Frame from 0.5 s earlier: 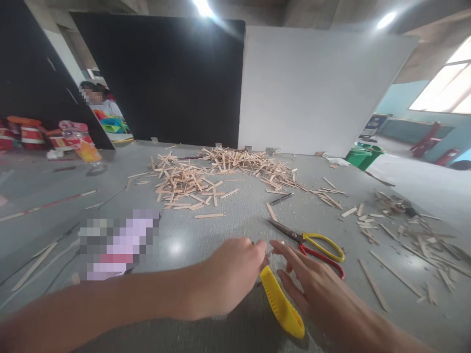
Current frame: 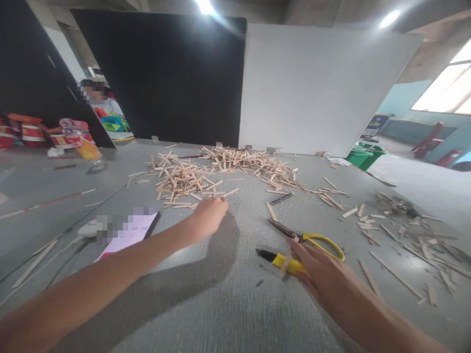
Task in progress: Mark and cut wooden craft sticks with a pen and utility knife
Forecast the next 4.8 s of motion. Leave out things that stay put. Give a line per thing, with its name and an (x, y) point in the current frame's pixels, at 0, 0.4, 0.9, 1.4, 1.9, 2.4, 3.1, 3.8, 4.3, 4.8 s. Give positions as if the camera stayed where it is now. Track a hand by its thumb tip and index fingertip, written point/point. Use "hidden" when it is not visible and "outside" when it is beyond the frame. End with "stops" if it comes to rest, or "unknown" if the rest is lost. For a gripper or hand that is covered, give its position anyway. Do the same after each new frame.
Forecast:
yellow utility knife: (288, 264) (303, 256) (304, 256) (310, 252) stops
notched wooden craft stick: (285, 267) (291, 252) (291, 252) (291, 248) (305, 242) (320, 229) (320, 241) (330, 247) (347, 271) (320, 291)
cross of joined wooden craft sticks: hidden (217, 198) (219, 199) (224, 205) (239, 197) (277, 229) (300, 261) (300, 264) (303, 275) (311, 296)
left hand: (229, 220)/(226, 212) (225, 191)/(224, 185) (225, 192)/(223, 186) (229, 204)/(227, 197) (244, 199)/(242, 197) (284, 219)/(285, 222) (310, 253)/(309, 266) (307, 257)/(308, 273) (308, 269)/(308, 282) (321, 285)/(305, 272)
right hand: (303, 267)/(285, 249) (299, 252)/(297, 252) (300, 253)/(297, 252) (292, 247)/(285, 231) (311, 241)/(300, 227) (334, 235)/(320, 240) (336, 251)/(332, 256) (335, 258)/(328, 263) (349, 273)/(338, 288) (321, 292)/(314, 300)

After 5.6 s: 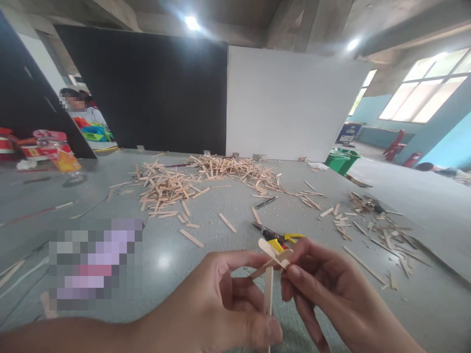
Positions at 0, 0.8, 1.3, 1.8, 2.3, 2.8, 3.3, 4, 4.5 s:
notched wooden craft stick: (276, 256) (267, 253) (264, 258) (266, 251) (265, 248) (265, 251) (263, 259) (265, 257) (267, 253)
cross of joined wooden craft sticks: (269, 270) (256, 263) (254, 265) (258, 255) (263, 257) (263, 263) (266, 264) (267, 255) (265, 253)
left hand: (289, 336)/(271, 262) (275, 263)/(271, 264) (281, 279)/(277, 260) (264, 258)/(282, 271) (286, 270)/(285, 267) (287, 278)/(273, 267) (277, 276)/(271, 259) (275, 279)/(267, 247) (253, 266)/(263, 234)
right hand: (283, 261)/(284, 279) (272, 257)/(278, 282) (270, 262)/(280, 290) (273, 255)/(259, 263) (274, 257)/(263, 274) (271, 259)/(271, 290) (273, 261)/(272, 291) (274, 257)/(267, 286) (272, 253)/(267, 278)

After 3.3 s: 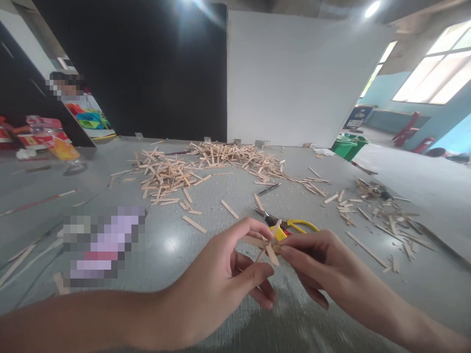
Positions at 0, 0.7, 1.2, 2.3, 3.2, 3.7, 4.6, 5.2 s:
notched wooden craft stick: (265, 244) (267, 242) (269, 239) (270, 242) (275, 245) (284, 261) (285, 253) (274, 241)
cross of joined wooden craft sticks: (268, 249) (269, 241) (267, 239) (274, 238) (269, 249) (279, 264) (276, 256) (273, 240)
left hand: (280, 261)/(273, 244) (277, 263)/(269, 233) (255, 251)/(265, 219) (261, 249)/(268, 241) (262, 241)/(268, 251) (272, 279)/(287, 279) (276, 268)/(272, 242) (285, 261)/(266, 226)
right hand: (275, 246)/(274, 275) (277, 242)/(269, 270) (275, 238)/(268, 262) (272, 247)/(272, 285) (278, 245)/(278, 268) (287, 259)/(304, 313) (287, 246)/(280, 283) (280, 236)/(286, 277)

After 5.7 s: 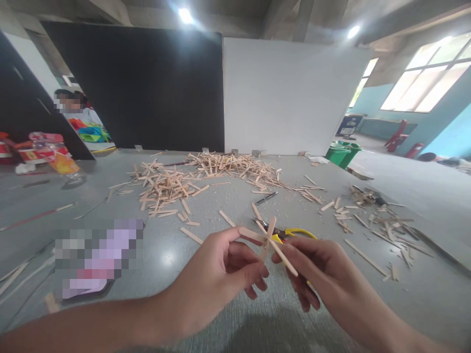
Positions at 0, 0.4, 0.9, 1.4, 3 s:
notched wooden craft stick: (266, 240) (267, 239) (267, 241) (266, 245) (274, 275)
cross of joined wooden craft sticks: (269, 240) (269, 238) (269, 242) (266, 247) (273, 276)
left hand: (274, 261)/(269, 247) (281, 264)/(279, 253) (286, 266)/(283, 268) (268, 266)/(259, 216) (269, 273)/(256, 315)
right hand: (277, 244)/(275, 273) (277, 240)/(278, 272) (278, 241)/(278, 275) (277, 243)/(269, 271) (309, 307)/(276, 296)

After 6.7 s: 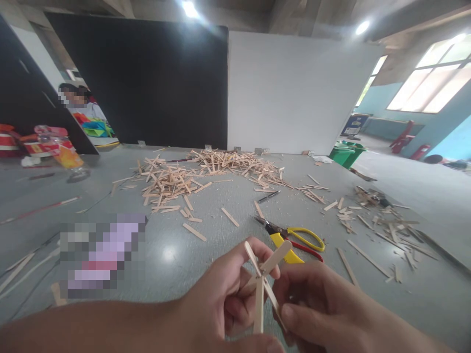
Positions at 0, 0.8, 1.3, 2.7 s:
notched wooden craft stick: (264, 280) (263, 285) (263, 279) (221, 202)
cross of joined wooden craft sticks: (262, 277) (262, 284) (261, 278) (221, 204)
left hand: outside/(275, 281) (277, 278)/(263, 281) (281, 352)/(276, 283) (227, 203)/(215, 218)

